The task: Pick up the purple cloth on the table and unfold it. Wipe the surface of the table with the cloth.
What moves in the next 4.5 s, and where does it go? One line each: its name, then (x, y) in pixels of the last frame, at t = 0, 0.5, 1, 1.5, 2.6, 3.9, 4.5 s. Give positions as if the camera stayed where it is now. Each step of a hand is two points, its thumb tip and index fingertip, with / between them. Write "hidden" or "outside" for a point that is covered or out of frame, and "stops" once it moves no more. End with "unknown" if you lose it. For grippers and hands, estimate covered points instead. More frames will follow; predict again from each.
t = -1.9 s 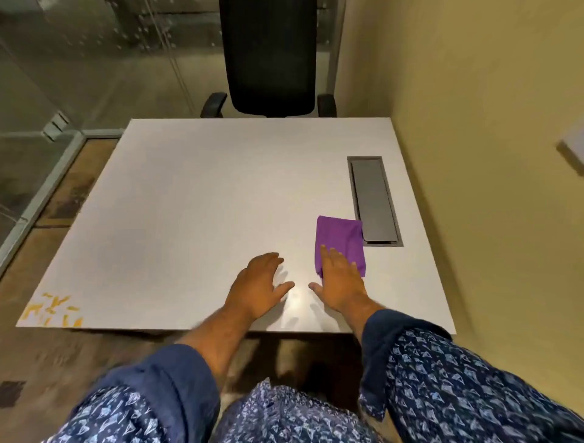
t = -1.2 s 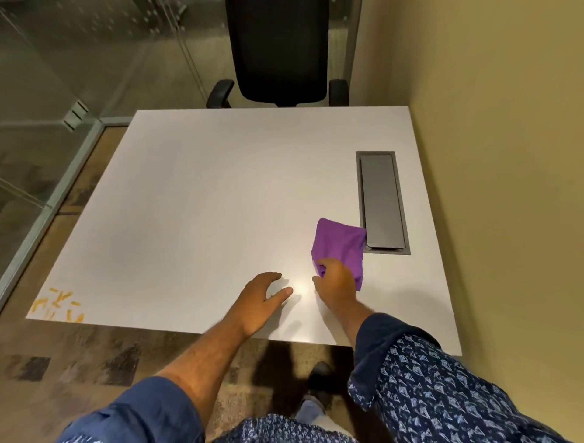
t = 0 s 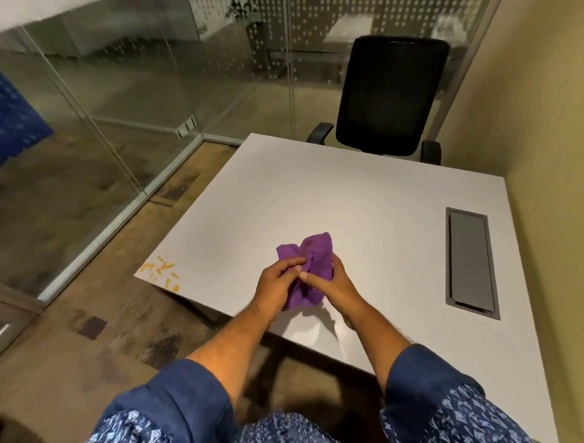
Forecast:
purple cloth: (308, 267) (221, 288) (208, 285) (191, 252) (217, 266) (212, 261) (181, 246)
left hand: (297, 270)/(304, 259) (194, 261)/(198, 247) (184, 271)/(185, 256) (171, 238)/(182, 238) (188, 230)/(199, 221) (201, 221)/(213, 213) (202, 220)/(213, 217)
right hand: (299, 272)/(309, 256) (243, 268)/(235, 268) (214, 249)/(208, 256) (198, 223)/(186, 231) (192, 280)/(211, 267) (185, 269)/(214, 258) (158, 251)/(178, 243)

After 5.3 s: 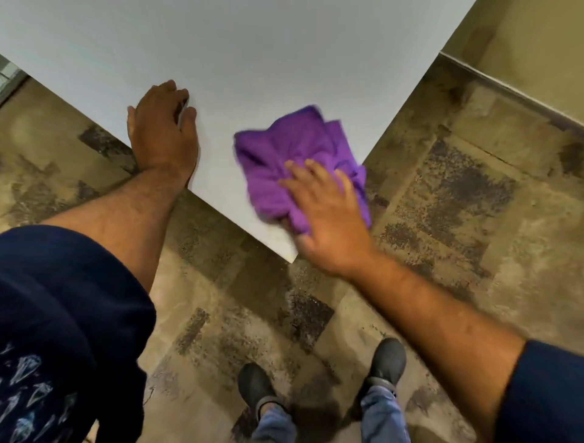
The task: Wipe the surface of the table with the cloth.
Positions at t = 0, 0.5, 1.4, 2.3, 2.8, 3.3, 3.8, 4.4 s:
purple cloth: (299, 166) (262, 215) (392, 54) (278, 205) (304, 213) (381, 192) (331, 212) (303, 294)
left hand: (185, 109)/(181, 91) (183, 109)/(180, 94) (182, 107)/(180, 93) (183, 107)/(181, 94) (268, 145)/(253, 99) (259, 135)/(253, 99) (257, 134)/(253, 99) (242, 141)/(253, 103)
right hand: (289, 217)/(287, 175) (279, 266)/(259, 226) outside (257, 252)/(254, 228) (296, 235)/(291, 230) (394, 178)/(385, 165) (320, 229)/(331, 205) (315, 295)/(327, 282)

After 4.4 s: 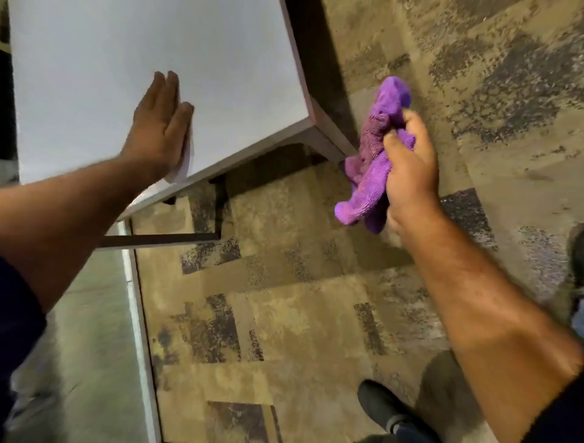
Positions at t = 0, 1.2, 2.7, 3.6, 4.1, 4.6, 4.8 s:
purple cloth: (375, 155) (199, 172) (299, 63) (281, 48) (312, 122) (203, 191) (194, 202)
left hand: (185, 100)/(168, 73) (165, 113)/(168, 89) (167, 113)/(160, 85) (164, 111)/(156, 85) (160, 124)/(159, 104) (163, 131)/(155, 101) (157, 130)/(144, 97)
right hand: (385, 140)/(383, 118) (195, 205)/(180, 181) (292, 83)/(293, 48) (308, 82)/(297, 57) (288, 146)/(324, 124) (195, 183)/(212, 177) (201, 188)/(220, 169)

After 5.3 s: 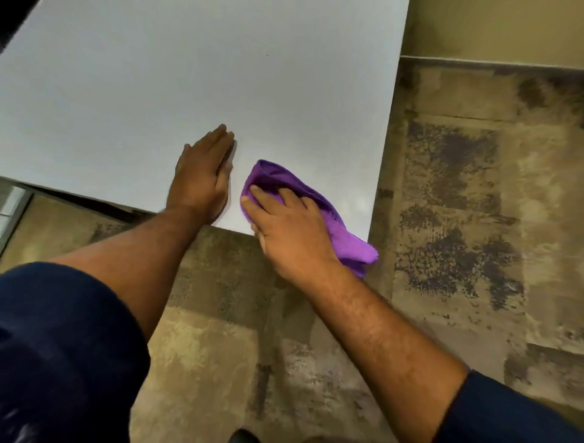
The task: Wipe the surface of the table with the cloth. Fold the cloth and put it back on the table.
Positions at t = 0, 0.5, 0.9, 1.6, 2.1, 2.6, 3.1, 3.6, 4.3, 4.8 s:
purple cloth: (308, 215) (355, 173) (336, 113) (339, 179) (370, 156) (499, 152) outside outside outside outside
left hand: (226, 160)/(227, 135) (226, 159)/(228, 135) (225, 159)/(227, 135) (223, 158)/(226, 137) (259, 176)/(252, 153) (379, 162)/(375, 155) outside outside outside outside
right hand: (260, 220)/(249, 191) (342, 159)/(327, 134) (318, 91)/(312, 85) (335, 183)/(308, 174) (365, 188)/(326, 146) (466, 120)/(425, 126) outside outside outside outside

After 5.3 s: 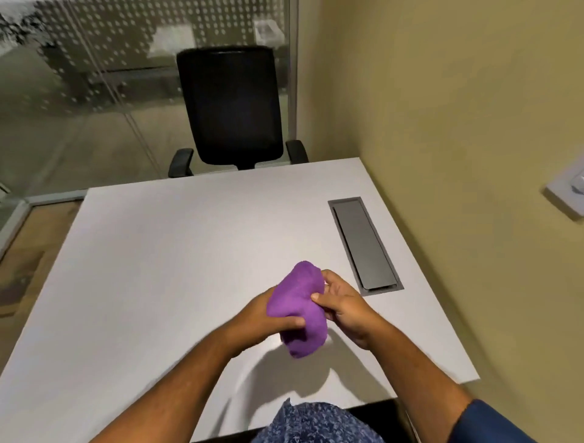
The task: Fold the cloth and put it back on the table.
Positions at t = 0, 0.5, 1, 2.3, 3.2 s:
purple cloth: (299, 308) (334, 298) (349, 309) (345, 305) (349, 315)
left hand: (306, 324)/(305, 301) (326, 316)/(325, 287) (352, 322)/(330, 296) (331, 302)/(331, 305) (345, 306)/(342, 287)
right hand: (310, 295)/(307, 282) (340, 293)/(343, 265) (363, 307)/(370, 296) (353, 303)/(355, 300) (355, 305)/(360, 298)

